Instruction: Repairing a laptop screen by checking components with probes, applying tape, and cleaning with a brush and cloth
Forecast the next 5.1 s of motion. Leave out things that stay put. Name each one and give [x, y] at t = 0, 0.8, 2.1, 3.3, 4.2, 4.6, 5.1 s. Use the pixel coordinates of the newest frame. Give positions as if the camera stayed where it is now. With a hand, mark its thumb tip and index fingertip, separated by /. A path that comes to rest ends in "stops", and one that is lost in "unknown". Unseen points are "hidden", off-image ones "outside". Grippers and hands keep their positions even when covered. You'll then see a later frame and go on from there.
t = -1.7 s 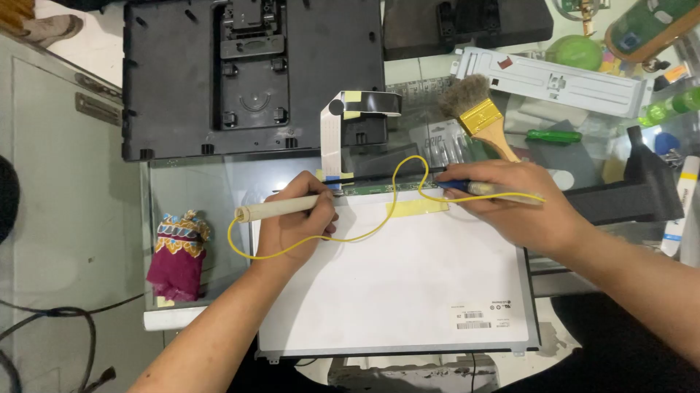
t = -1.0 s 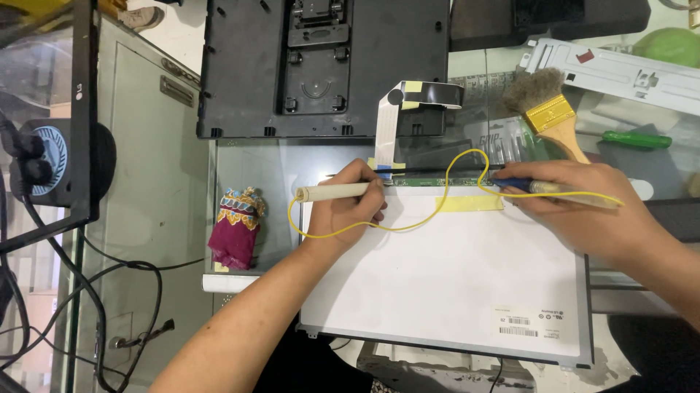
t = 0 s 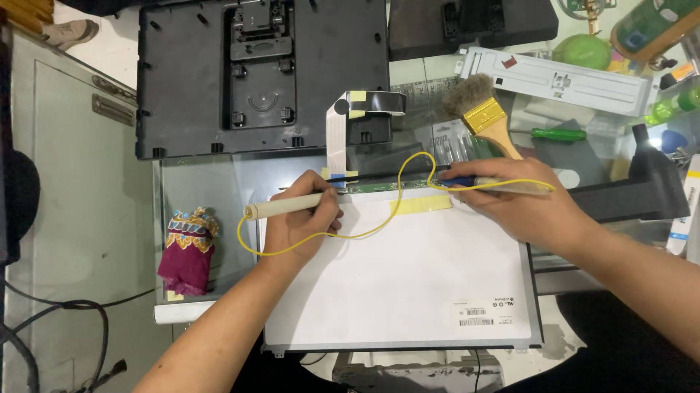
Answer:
blue-tipped LED test probe: [494, 183] [498, 184] [498, 182] [503, 180] [505, 178] [503, 178] [518, 174]
right hand: [459, 191]/[447, 175] [465, 193]/[449, 177] [462, 189]/[448, 174] [464, 188]/[452, 174] [465, 185]/[453, 174] [466, 186]/[452, 171] [468, 181]/[461, 169]

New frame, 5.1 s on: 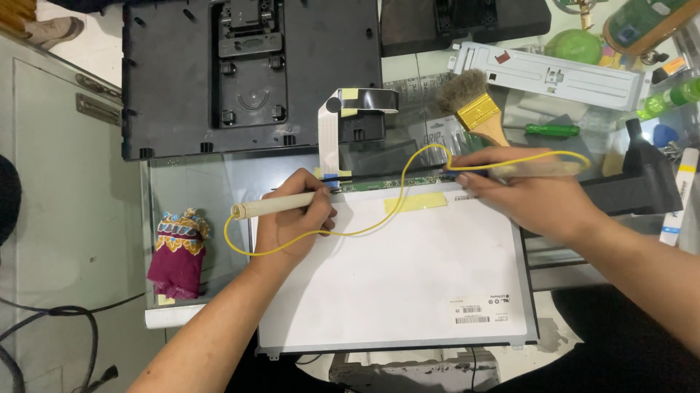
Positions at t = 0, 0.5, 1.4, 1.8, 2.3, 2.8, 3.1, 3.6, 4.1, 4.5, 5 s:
blue-tipped LED test probe: [512, 170] [529, 197] [514, 172] stops
right hand: [462, 178]/[455, 166] [485, 202]/[475, 182] [465, 175]/[461, 164] [461, 179]/[460, 167] stops

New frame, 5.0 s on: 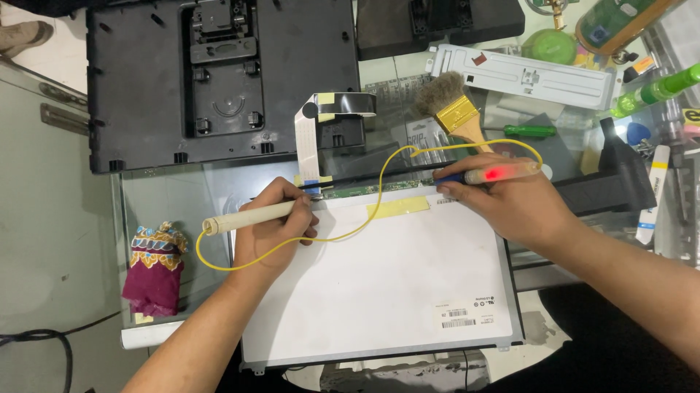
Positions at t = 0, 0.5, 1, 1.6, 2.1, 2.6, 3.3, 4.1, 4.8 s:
cream test probe with yellow wire: [253, 216] [253, 216] [252, 216] [252, 217] [252, 215] [252, 210] [265, 186] [261, 203] [146, 241]
blue-tipped LED test probe: [488, 174] [491, 170] [488, 174] [488, 175] [488, 175] [479, 170] [459, 156] [472, 173] [494, 210]
left hand: [306, 203]/[310, 208] [306, 203]/[310, 209] [307, 202]/[309, 208] [306, 203]/[310, 208] [306, 202]/[310, 208] [305, 201]/[311, 205] [310, 198]/[312, 203] [304, 201]/[303, 212] [192, 195]/[209, 186]
right hand: [441, 184]/[437, 174] [440, 181]/[442, 172] [435, 182]/[438, 170] [436, 184]/[437, 171] [435, 183]/[438, 169] [436, 184]/[437, 169] [437, 193]/[436, 183] [443, 191]/[441, 187] [464, 219]/[452, 215]

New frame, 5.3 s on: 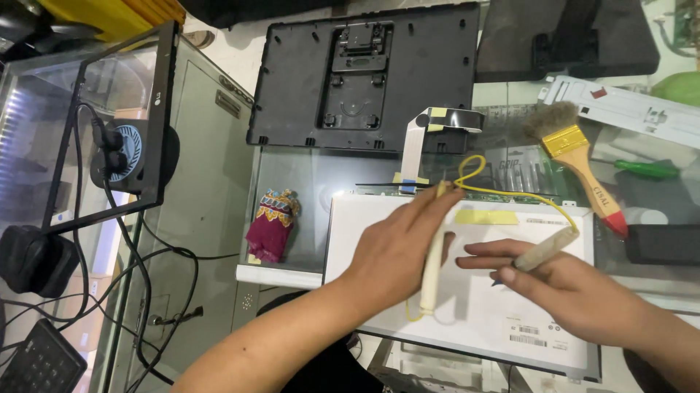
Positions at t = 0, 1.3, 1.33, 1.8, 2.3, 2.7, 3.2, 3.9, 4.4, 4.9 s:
cream test probe with yellow wire: [434, 257] [648, 105] [647, 107] [636, 105] stops
blue-tipped LED test probe: [536, 255] [624, 119] [620, 121] [621, 133] [630, 138] stops
left hand: [448, 237]/[456, 194] [383, 207]/[385, 163] [377, 204]/[379, 164] [354, 191]/[354, 166] [357, 193]/[360, 180] [359, 193]/[358, 193] [389, 195]/[389, 185] [398, 186]/[398, 182] [385, 207]/[399, 200] [397, 191]/[400, 188]
right hand: [500, 272]/[460, 267] [668, 141]/[684, 126] [664, 140]/[682, 124] [659, 155]/[663, 97] [588, 272]/[577, 247] [585, 316]/[575, 278] [516, 264]/[506, 229] [431, 204]/[427, 191] [425, 186]/[425, 177] [423, 190]/[427, 184]

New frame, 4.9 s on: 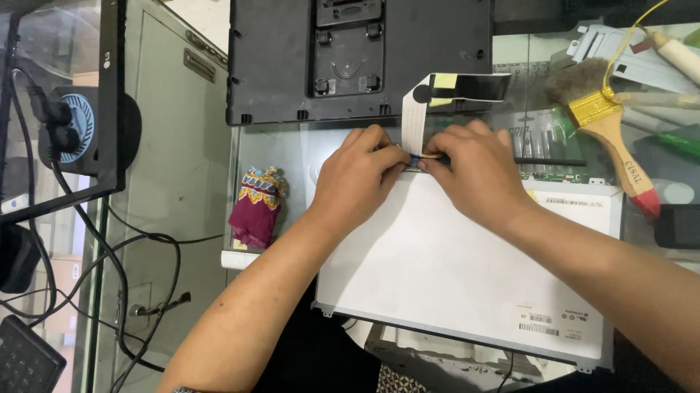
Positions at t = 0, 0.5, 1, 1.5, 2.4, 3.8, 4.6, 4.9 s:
white and black ribbon cable: [421, 95] [416, 97] [414, 104] [417, 129] [420, 158] [418, 121] [415, 106] [412, 121]
left hand: [397, 168]/[402, 165] [394, 164]/[394, 151] [405, 165]/[399, 160] [412, 163]/[402, 157] [409, 171]/[404, 160] [407, 166]/[403, 169] [394, 156]/[384, 138] [387, 178]/[389, 181]
right hand: [427, 166]/[431, 159] [429, 160]/[428, 161] [437, 173]/[440, 148] [440, 212]/[438, 179] [435, 201]/[428, 175] [436, 195]/[428, 177] [433, 193]/[429, 169] [432, 195]/[432, 172]

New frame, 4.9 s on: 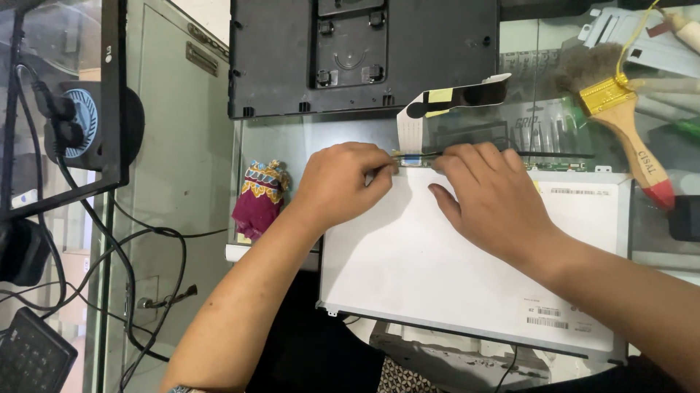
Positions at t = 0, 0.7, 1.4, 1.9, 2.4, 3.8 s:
white and black ribbon cable: [416, 111] [421, 72] [421, 74] [421, 72] [421, 73] [415, 94]
left hand: [390, 170]/[392, 173] [391, 151]/[400, 152] [395, 151]/[398, 161] [396, 170]/[401, 161] [397, 175]/[404, 173] [381, 156]/[383, 154]
right hand: [437, 187]/[437, 164] [432, 176]/[426, 158] [428, 167]/[429, 162] [447, 165]/[436, 157] [444, 177]/[429, 173] [559, 163]/[549, 151]

